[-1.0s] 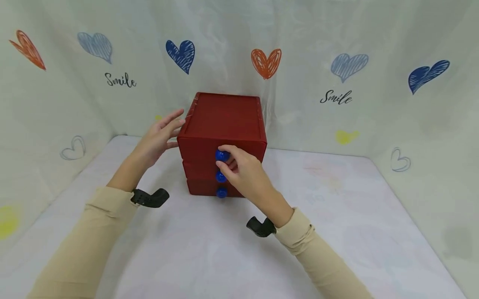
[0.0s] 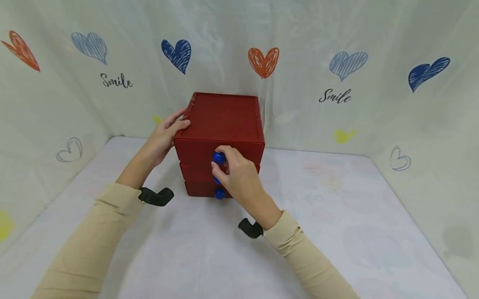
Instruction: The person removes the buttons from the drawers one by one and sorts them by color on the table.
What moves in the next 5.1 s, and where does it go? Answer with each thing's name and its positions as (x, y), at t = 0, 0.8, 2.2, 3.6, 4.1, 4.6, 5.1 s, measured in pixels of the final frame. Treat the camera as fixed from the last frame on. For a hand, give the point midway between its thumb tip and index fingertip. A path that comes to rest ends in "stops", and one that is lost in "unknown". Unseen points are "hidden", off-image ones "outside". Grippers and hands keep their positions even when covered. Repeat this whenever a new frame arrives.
red drawer with blue knob: (219, 153) (218, 160) (216, 178) (213, 194) stops
green button with white base: hidden (239, 151) (239, 151) (239, 151) (239, 151) (236, 175) (236, 175)
right hand: (211, 159) (210, 169) (207, 195) (206, 220) (241, 176) (228, 175) (227, 177)

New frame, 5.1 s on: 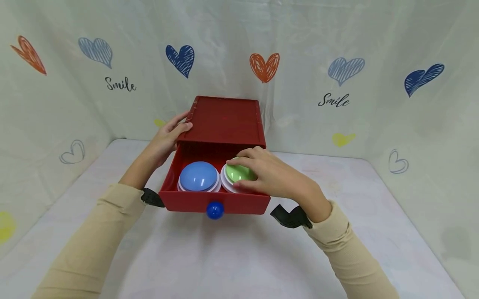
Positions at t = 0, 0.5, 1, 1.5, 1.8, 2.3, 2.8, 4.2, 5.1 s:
green button with white base: (239, 175) (240, 173) (245, 154) (273, 152) (284, 159) (290, 170) (289, 178) (287, 189) (290, 187)
right hand: (229, 178) (230, 175) (234, 155) (265, 152) (279, 159) (284, 170) (285, 178) (286, 189) (289, 181)

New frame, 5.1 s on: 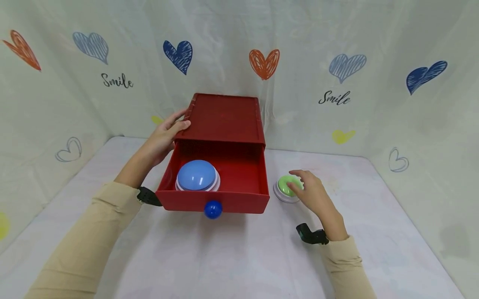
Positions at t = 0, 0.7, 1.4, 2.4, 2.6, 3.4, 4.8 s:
blue button with white base: (198, 177) (198, 177) (198, 177) (196, 177) (196, 177) (198, 177) (249, 155)
right hand: (289, 180) (266, 170) (207, 168) (189, 181) (190, 181) (192, 179) (244, 156)

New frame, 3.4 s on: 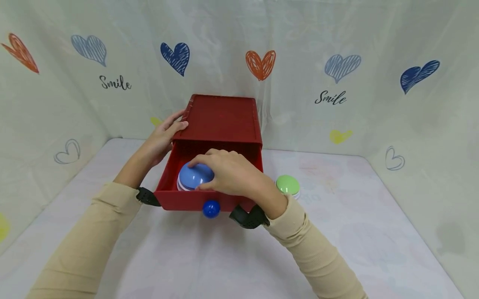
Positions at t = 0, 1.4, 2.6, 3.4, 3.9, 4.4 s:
blue button with white base: (196, 177) (246, 154) (309, 166) (324, 179) (324, 186) (324, 189)
right hand: (190, 179) (241, 156) (309, 165) (324, 176) (324, 184) (323, 186)

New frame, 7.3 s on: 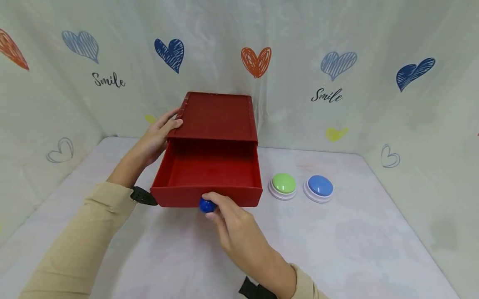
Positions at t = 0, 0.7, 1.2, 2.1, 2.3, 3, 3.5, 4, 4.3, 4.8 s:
red drawer with blue knob: (208, 189) (209, 181) (208, 181) (212, 155) (213, 153) stops
right hand: (201, 210) (203, 201) (201, 200) (207, 161) (207, 158) (207, 155) (206, 155) (211, 173) (207, 178) (207, 179)

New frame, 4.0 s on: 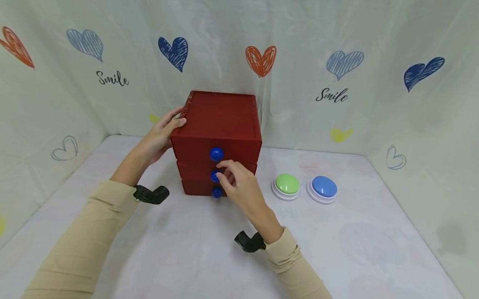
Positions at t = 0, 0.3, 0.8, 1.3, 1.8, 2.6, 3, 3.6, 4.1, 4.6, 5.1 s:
red drawer with blue knob: (216, 172) (217, 172) (217, 173) (217, 174) (216, 178) (216, 184) (215, 189) (214, 196) (213, 205) (213, 209) (212, 211)
right hand: (214, 173) (210, 178) (210, 178) (210, 180) (210, 188) (209, 199) (208, 205) (207, 214) (206, 227) (206, 233) (205, 236)

